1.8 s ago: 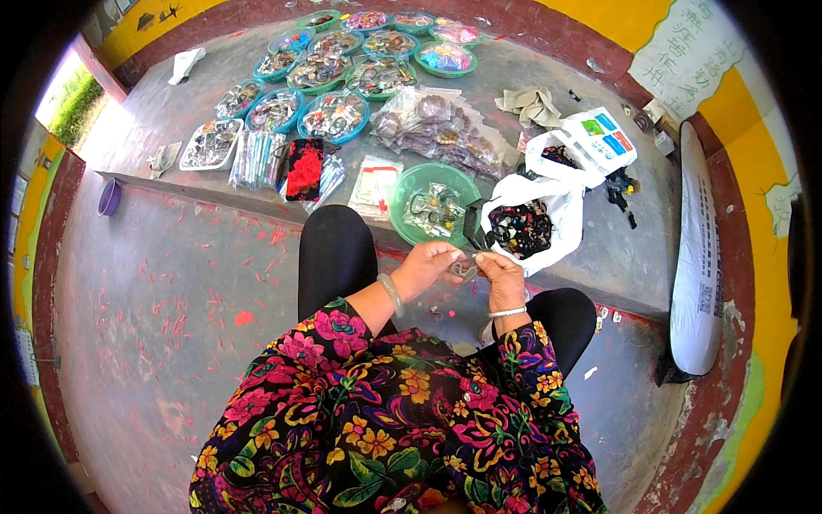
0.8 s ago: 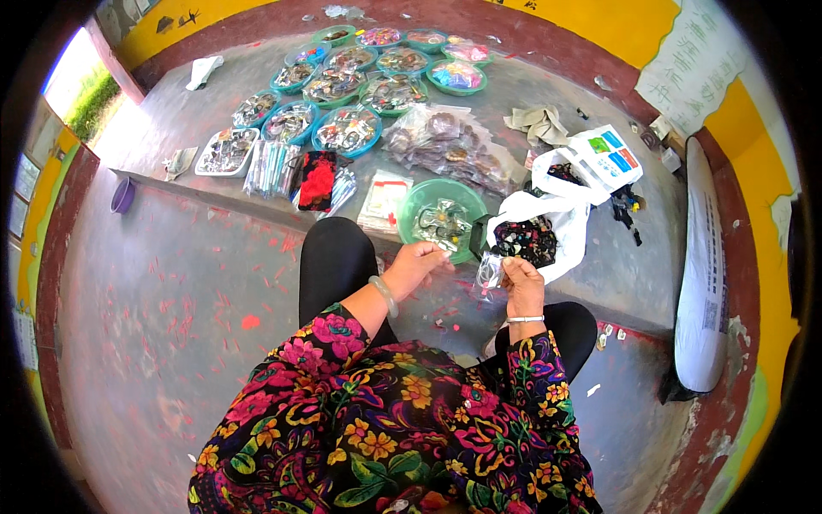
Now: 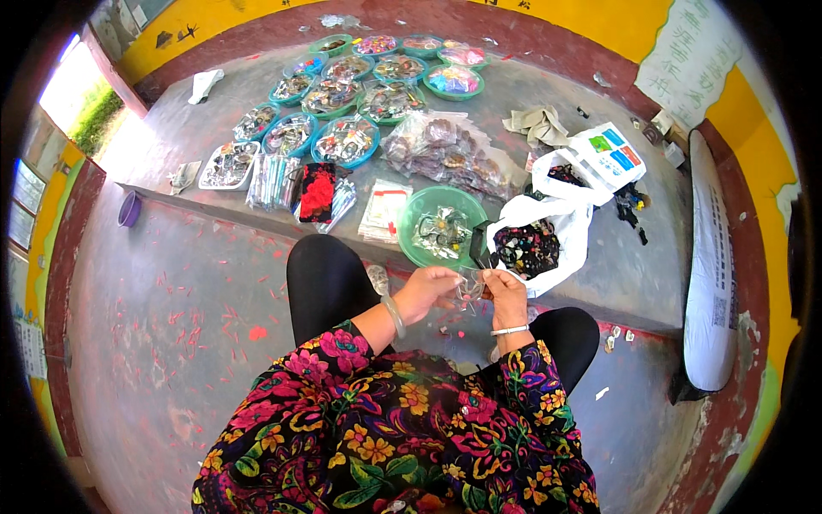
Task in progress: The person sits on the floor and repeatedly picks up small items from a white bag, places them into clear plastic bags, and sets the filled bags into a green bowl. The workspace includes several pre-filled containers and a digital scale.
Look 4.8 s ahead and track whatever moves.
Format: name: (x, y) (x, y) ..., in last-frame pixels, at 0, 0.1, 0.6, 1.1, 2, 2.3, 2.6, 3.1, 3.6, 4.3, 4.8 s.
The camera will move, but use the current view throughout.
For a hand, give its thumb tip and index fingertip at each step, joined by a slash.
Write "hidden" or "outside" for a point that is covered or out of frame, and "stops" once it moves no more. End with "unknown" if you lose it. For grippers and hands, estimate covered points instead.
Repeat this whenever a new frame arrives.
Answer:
small clear bag with hair tie inside: (469, 290) (470, 287) (439, 234) hidden hidden hidden hidden hidden hidden hidden hidden
clear plastic bag with red strip: hidden hidden hidden hidden (380, 193) (449, 209) (479, 253) (470, 263) (464, 263) (472, 265) (491, 266)
left hand: (457, 278)/(462, 281) (458, 277)/(461, 279) (430, 231)/(433, 230) (386, 225)/(385, 229) (376, 206)/(377, 209) (434, 218)/(432, 219) (456, 264)/(452, 259) (462, 273)/(466, 279) (459, 271)/(464, 272) (464, 281)/(473, 272) (466, 288)/(474, 273)
right hand: (488, 272)/(482, 273) (492, 271)/(487, 268) (493, 274)/(487, 268) (482, 281)/(475, 277) (472, 287)/(464, 285) (483, 270)/(479, 269) (484, 268)/(486, 270) (477, 271)/(478, 278) (475, 272)/(479, 273) (488, 265)/(485, 266) (512, 260)/(506, 259)

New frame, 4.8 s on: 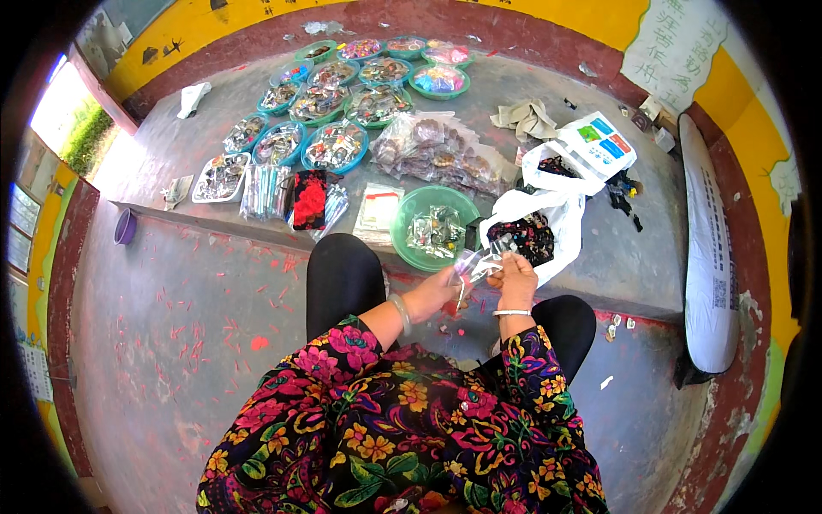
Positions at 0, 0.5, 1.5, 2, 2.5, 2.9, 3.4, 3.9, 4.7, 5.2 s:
clear plastic bag with red strip: (485, 262) (480, 262) (483, 257) (478, 257) (451, 278) (455, 263) (456, 266) (457, 271) (458, 267) (463, 265)
second clear plastic bag with red strip: (460, 287) (379, 205) stops
left hand: (462, 285)/(470, 270) (381, 220)/(383, 210) (429, 209)/(435, 219) (441, 261)/(444, 263) (438, 281)/(434, 279) (445, 270)/(447, 273) (448, 270)/(452, 271) (450, 267)/(458, 264) (456, 275)/(462, 258) (456, 280)/(463, 273)
right hand: (506, 255)/(501, 254) (501, 260)/(496, 261) (495, 260)/(490, 262) (493, 260)/(489, 260) (457, 289)/(456, 289) (465, 275)/(462, 275) (464, 280)/(462, 278) (461, 283)/(465, 284) (458, 285)/(462, 275) (467, 281)/(466, 281)

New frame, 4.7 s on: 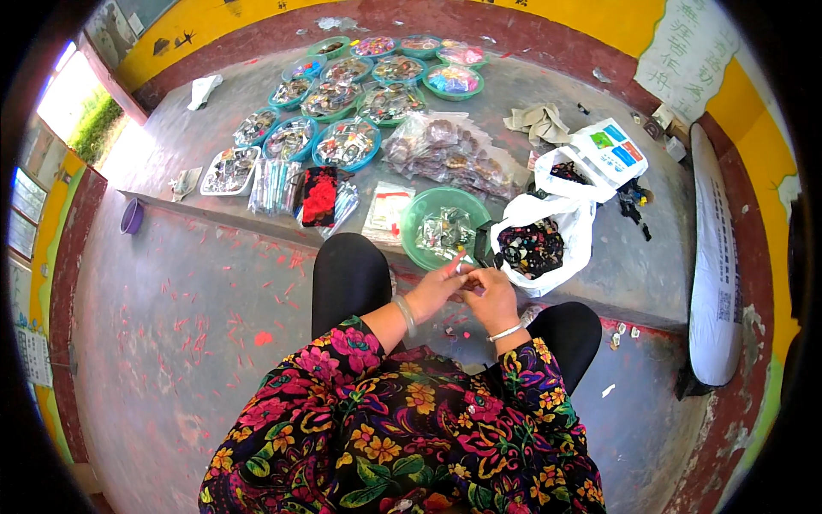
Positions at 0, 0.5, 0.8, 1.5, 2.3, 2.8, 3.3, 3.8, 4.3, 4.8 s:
clear plastic bag with red strip: (467, 271) (473, 269) (470, 269) (468, 269) (468, 271) (463, 289) (463, 297) (464, 303) (466, 297) (473, 288)
left hand: (466, 278)/(472, 262) (465, 284)/(472, 277) (464, 280)/(469, 279) (465, 280)/(472, 279) (462, 276)/(463, 280) (464, 292)/(464, 289) (462, 303)/(464, 302) (466, 310)/(469, 307) (467, 306)/(471, 297) (471, 294)/(475, 288)
right hand: (467, 289)/(472, 279) (476, 285)/(475, 285) (474, 286)/(473, 284) (472, 288)/(473, 288) (484, 276)/(486, 267) (472, 292)/(472, 286) (473, 294)/(475, 292) (472, 302)/(474, 302) (474, 298)/(472, 293) (483, 288)/(480, 281)

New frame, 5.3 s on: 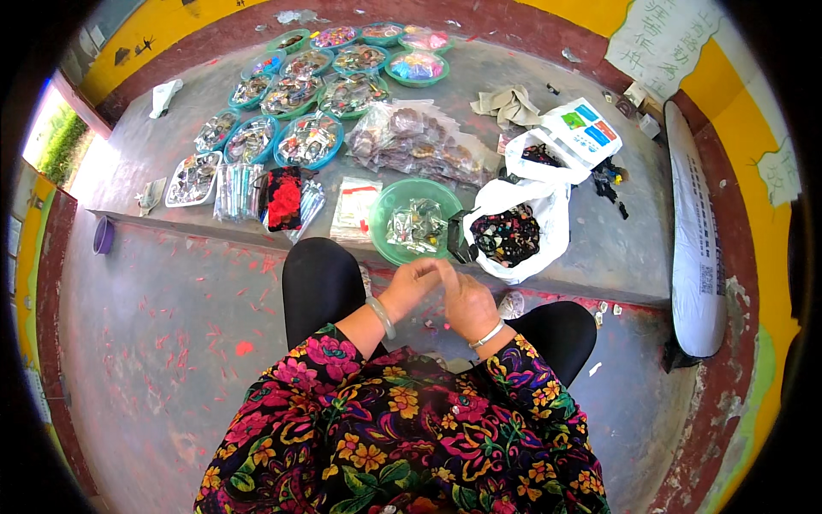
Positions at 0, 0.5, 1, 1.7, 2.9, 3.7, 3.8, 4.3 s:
black hair tie with ornament: hidden hidden hidden (513, 226) (452, 275) (454, 288) (454, 286) (458, 282)
left hand: (440, 272)/(447, 266) (426, 265)/(433, 261) (433, 270)/(442, 266) (434, 270)/(441, 268) (434, 277)/(436, 271) (444, 285)/(444, 287) (443, 282)/(446, 287) (443, 276)/(452, 281)
right hand: (450, 289)/(444, 264) (468, 254)/(461, 244) (499, 239)/(500, 236) (509, 225)/(513, 224) (458, 269)/(452, 260) (451, 278)/(452, 274) (452, 274)/(453, 270) (456, 267)/(457, 265)

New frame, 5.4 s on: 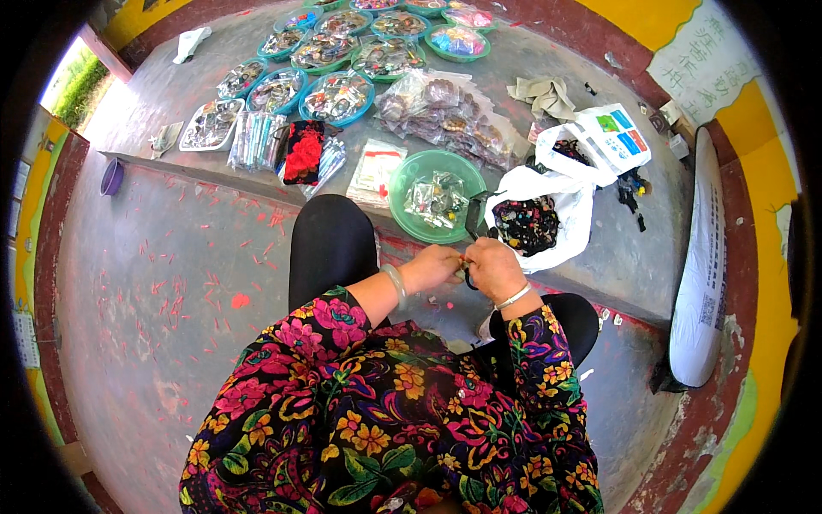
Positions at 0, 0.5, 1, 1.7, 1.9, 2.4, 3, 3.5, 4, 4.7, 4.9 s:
black hair tie with ornament: (469, 275) (469, 272) (469, 261) (470, 258) (471, 259) (472, 266) (466, 252) (465, 248) (458, 242) (466, 251) (468, 258)
left hand: (460, 260)/(467, 266) (459, 257)/(467, 265) (458, 246)/(469, 251) (456, 243)/(468, 246) (458, 246)/(470, 249) (459, 251)/(471, 254) (455, 244)/(468, 247) (463, 261)/(472, 258) (455, 251)/(461, 247) (460, 261)/(464, 229) (457, 269)/(461, 227)
right hand: (475, 259)/(472, 260) (472, 254)/(468, 237) (470, 246)/(475, 229) (470, 253)/(465, 242) (473, 254)/(466, 245) (475, 263)/(467, 254) (473, 261)/(472, 237) (470, 255)/(472, 233) (468, 264)/(464, 231) (468, 265)/(469, 247) (468, 274)/(464, 260)

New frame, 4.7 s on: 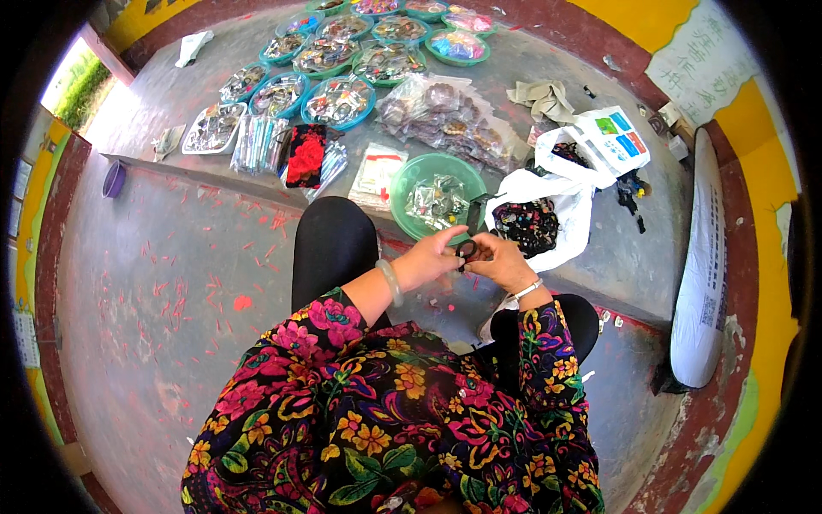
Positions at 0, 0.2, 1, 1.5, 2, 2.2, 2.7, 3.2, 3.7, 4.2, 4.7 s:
clear plastic bag with red strip: (462, 260) (463, 263) (461, 267) (457, 268) (450, 271) (449, 271) (447, 273) (444, 268) (442, 262) (448, 266) (450, 266)
black hair tie with ornament: (466, 252) (468, 260) (468, 273) (459, 272) (451, 276) (450, 278) (448, 278) (443, 271) (444, 264) (448, 272) hidden
left hand: (460, 262)/(464, 231) (458, 270)/(461, 228) (447, 245)/(448, 229) (444, 263)/(442, 260) (445, 265)/(438, 262) (446, 263)/(437, 262) (444, 260)/(439, 257) (440, 256)/(434, 254) (438, 249)/(432, 254) (441, 261)/(433, 262) (444, 269)/(436, 271)
right hand: (468, 266)/(469, 248) (468, 275)/(465, 261) (465, 268)/(459, 263) (460, 264)/(457, 261) (455, 265)/(453, 268) (454, 264)/(454, 271) (453, 262)/(450, 270) (451, 258)/(449, 257) (452, 253)/(449, 249) (450, 259)/(457, 257) (451, 263)/(463, 264)

